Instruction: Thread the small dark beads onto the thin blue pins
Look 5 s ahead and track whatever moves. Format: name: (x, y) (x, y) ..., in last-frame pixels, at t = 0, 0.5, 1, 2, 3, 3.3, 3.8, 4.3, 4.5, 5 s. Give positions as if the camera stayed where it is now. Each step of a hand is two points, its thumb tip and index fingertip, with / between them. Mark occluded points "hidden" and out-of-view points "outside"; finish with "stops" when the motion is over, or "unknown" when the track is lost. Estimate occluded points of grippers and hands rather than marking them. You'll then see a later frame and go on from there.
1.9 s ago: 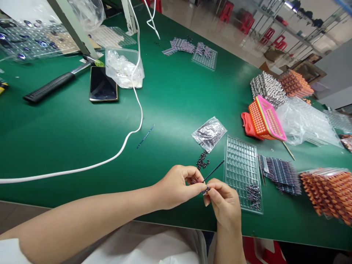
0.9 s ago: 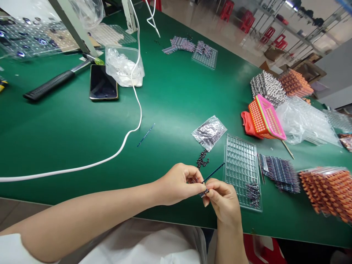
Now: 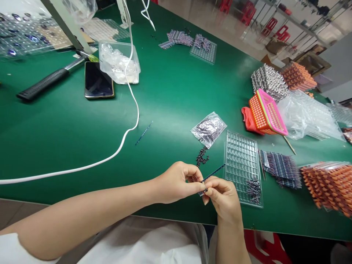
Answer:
thin blue pin strip with beaded end: (212, 175) (211, 169) (216, 178) (214, 194) (206, 148) (205, 151) (205, 150) (209, 156) (217, 173) (216, 177)
left hand: (206, 189)/(202, 191) (205, 179)/(203, 181) (207, 187)/(205, 185) (208, 198)/(202, 199) (202, 163)/(198, 162) (201, 164)/(198, 164) (201, 163)/(198, 164) (204, 170)/(200, 170) (209, 184)/(205, 184) (209, 187)/(205, 187)
right hand: (207, 190)/(205, 189) (207, 183)/(204, 181) (212, 190)/(210, 185) (227, 201)/(220, 200) (209, 174)/(203, 168) (211, 177)/(207, 174) (206, 172)/(202, 170) (211, 174)/(207, 176) (216, 182)/(213, 182) (215, 181)/(216, 179)

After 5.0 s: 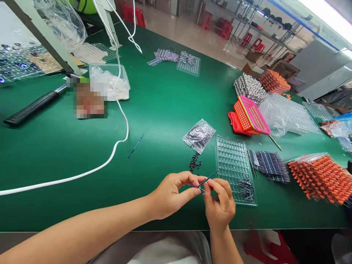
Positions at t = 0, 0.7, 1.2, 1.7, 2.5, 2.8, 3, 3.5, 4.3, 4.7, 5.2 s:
thin blue pin strip with beaded end: (207, 180) (208, 188) (209, 190) (208, 191) (209, 190) (207, 186) (205, 181) (209, 186) (206, 182) stops
left hand: (201, 190)/(197, 190) (200, 193)/(200, 194) (200, 194)/(200, 197) (200, 197)/(200, 197) (199, 196)/(201, 196) (200, 194)/(199, 194) (200, 190)/(197, 191) stops

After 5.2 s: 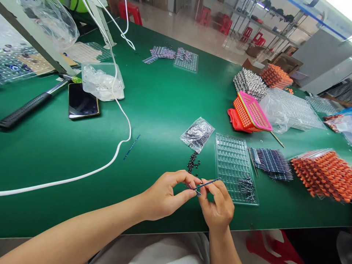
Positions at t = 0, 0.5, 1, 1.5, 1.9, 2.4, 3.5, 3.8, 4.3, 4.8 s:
thin blue pin strip with beaded end: (205, 185) (209, 193) (201, 173) (200, 170) (200, 170) (201, 172) (201, 169) stops
left hand: (195, 192)/(195, 193) (195, 195)/(197, 196) (197, 188)/(193, 187) stops

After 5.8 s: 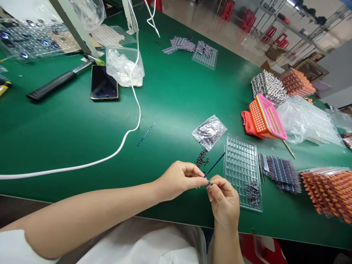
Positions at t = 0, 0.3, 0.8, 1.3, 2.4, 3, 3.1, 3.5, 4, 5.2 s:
thin blue pin strip with beaded end: (214, 166) (214, 167) (215, 170) (215, 173) (215, 175) (216, 177) (215, 175) (216, 172) (216, 200) (205, 152)
left hand: (209, 184)/(204, 181) (209, 183)/(204, 181) (209, 186)/(204, 184) (208, 188)/(203, 189) (206, 188)/(203, 191) (207, 189)/(203, 192) (207, 187)/(203, 190) (207, 188)/(207, 183) (207, 207)/(204, 207) (204, 169)/(199, 167)
right hand: (213, 185)/(211, 185) (212, 184)/(210, 185) (211, 188)/(210, 187) (209, 190)/(208, 189) (208, 192)/(207, 190) (207, 191)/(207, 190) (207, 190)/(207, 188) (211, 187)/(209, 186) (212, 209)/(209, 207) (208, 174)/(204, 173)

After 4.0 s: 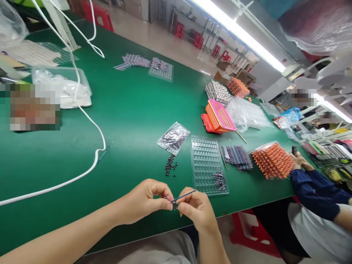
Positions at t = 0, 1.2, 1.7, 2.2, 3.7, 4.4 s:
thin blue pin strip with beaded end: (183, 197) (167, 157) (167, 158) (168, 160) (170, 163) (176, 185)
left hand: (174, 205)/(172, 207) (168, 173)/(164, 172) (168, 174)/(165, 173) (167, 174)/(165, 173) (168, 176)/(165, 177) (173, 190)/(171, 191)
right hand: (179, 205)/(177, 205) (178, 176)/(174, 177) (177, 177)/(175, 180) (179, 177)/(177, 180) (179, 179)/(176, 182) (183, 183)/(181, 181)

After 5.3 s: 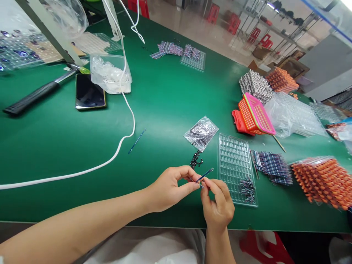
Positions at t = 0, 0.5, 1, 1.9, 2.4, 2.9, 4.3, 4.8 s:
thin blue pin strip with beaded end: (205, 176) (200, 167) (202, 168) (204, 168) (206, 168) stops
right hand: (205, 185)/(205, 180) (206, 186)/(205, 184) (205, 187)/(204, 186) (206, 186)/(204, 185) (205, 187)/(204, 186) (203, 192)/(202, 191) stops

